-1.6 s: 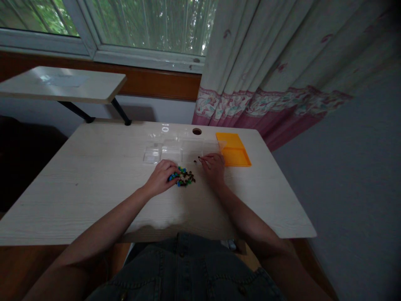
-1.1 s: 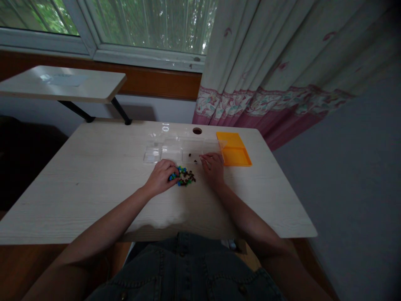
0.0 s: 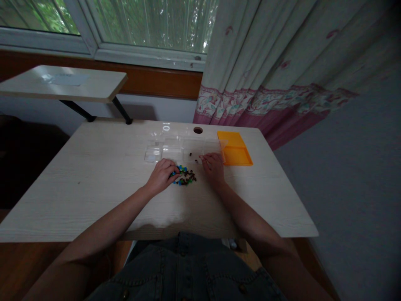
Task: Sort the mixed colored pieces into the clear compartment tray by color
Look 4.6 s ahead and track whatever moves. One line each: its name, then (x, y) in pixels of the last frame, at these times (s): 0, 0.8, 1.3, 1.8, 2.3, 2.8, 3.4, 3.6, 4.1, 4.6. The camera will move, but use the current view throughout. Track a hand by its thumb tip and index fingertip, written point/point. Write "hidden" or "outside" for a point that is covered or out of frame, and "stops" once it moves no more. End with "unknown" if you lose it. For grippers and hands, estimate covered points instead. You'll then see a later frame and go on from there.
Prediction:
left hand: (181, 176)/(178, 173) (180, 179)/(178, 177) (181, 185)/(178, 179) (182, 180)/(179, 175) (180, 176)/(178, 174) (182, 181)/(179, 176) (179, 173)/(177, 172) (179, 170)/(177, 171) (181, 170)/(179, 174) (173, 166)/(174, 167)
right hand: (202, 159)/(200, 157) (202, 159)/(199, 158) (202, 159)/(199, 158) (202, 159)/(199, 158) (201, 159)/(198, 158) (201, 159)/(198, 158) (201, 160)/(198, 159) (190, 170)/(187, 166) (183, 174)/(181, 172) (204, 158)/(203, 157)

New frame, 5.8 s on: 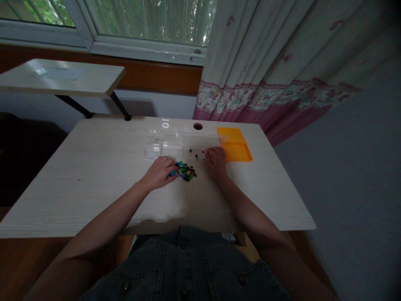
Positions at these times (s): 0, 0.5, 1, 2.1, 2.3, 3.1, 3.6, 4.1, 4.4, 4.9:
small dark brown piece: hidden hidden hidden hidden hidden (189, 163) (199, 152) hidden hidden hidden
left hand: (178, 176)/(178, 172) (180, 175)/(178, 173) (180, 172)/(178, 171) (181, 174)/(178, 172) (180, 171)/(177, 171) (172, 161)/(173, 164) (180, 171)/(177, 163) stops
right hand: (206, 153)/(203, 152) (204, 154)/(201, 153) (204, 154)/(201, 154) (194, 165)/(191, 163) (188, 172)/(184, 167) (191, 166)/(189, 164) (202, 155)/(201, 154) stops

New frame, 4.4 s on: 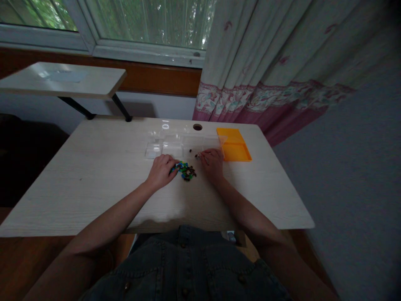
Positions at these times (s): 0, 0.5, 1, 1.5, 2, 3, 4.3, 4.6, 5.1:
small dark brown piece: hidden hidden hidden (189, 162) (197, 154) hidden hidden hidden hidden
right hand: (201, 155)/(199, 155) (200, 155)/(198, 155) (186, 171)/(183, 166) (191, 164)/(190, 162) (201, 156)/(200, 155) (184, 172)/(181, 167) (201, 155)/(200, 152) stops

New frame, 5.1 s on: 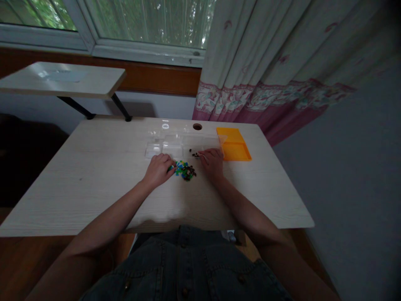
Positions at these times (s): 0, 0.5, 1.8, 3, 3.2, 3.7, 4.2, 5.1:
left hand: (176, 168)/(174, 166) (178, 166)/(176, 166) (172, 162)/(174, 161) (172, 173)/(171, 172) (176, 171)/(176, 170) (179, 168)/(177, 167) (179, 171)/(180, 165) (165, 163)/(168, 161)
right hand: (200, 155)/(198, 153) (188, 166)/(186, 162) (197, 158)/(198, 156) (203, 153)/(202, 150) (201, 154)/(199, 151) (186, 170)/(182, 165) (185, 171)/(182, 169) (203, 153)/(202, 150)

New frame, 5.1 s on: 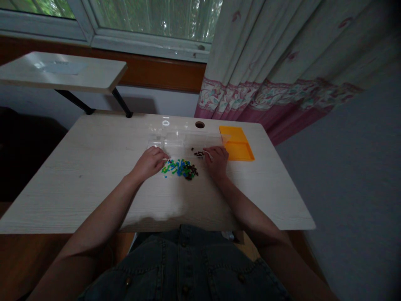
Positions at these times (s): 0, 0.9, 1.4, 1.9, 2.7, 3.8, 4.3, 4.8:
left hand: (166, 161)/(169, 159) (168, 165)/(170, 162) (169, 164)/(169, 162) (172, 164)/(171, 162) (184, 165)/(182, 167) (182, 165)/(181, 168) (180, 164)/(181, 166) (171, 157)/(172, 159)
right hand: (205, 152)/(204, 149) (203, 154)/(201, 150) (203, 154)/(200, 151) (202, 155)/(199, 152) (185, 168)/(183, 164) (186, 168)/(182, 165) (191, 161)/(190, 159) (201, 154)/(199, 150)

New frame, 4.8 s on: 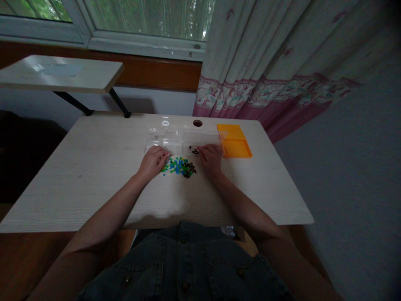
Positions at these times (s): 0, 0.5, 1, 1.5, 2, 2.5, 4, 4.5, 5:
left hand: (169, 156)/(170, 157) (167, 162)/(170, 160) (170, 163)/(172, 161) (172, 162)/(171, 161) (177, 163)/(177, 163) (179, 165)/(179, 164) stops
right hand: (199, 151)/(197, 148) (199, 152)/(197, 149) (199, 152)/(196, 149) (199, 152)/(196, 150) (183, 167)/(179, 162) (184, 166)/(182, 165) (198, 152)/(196, 151) stops

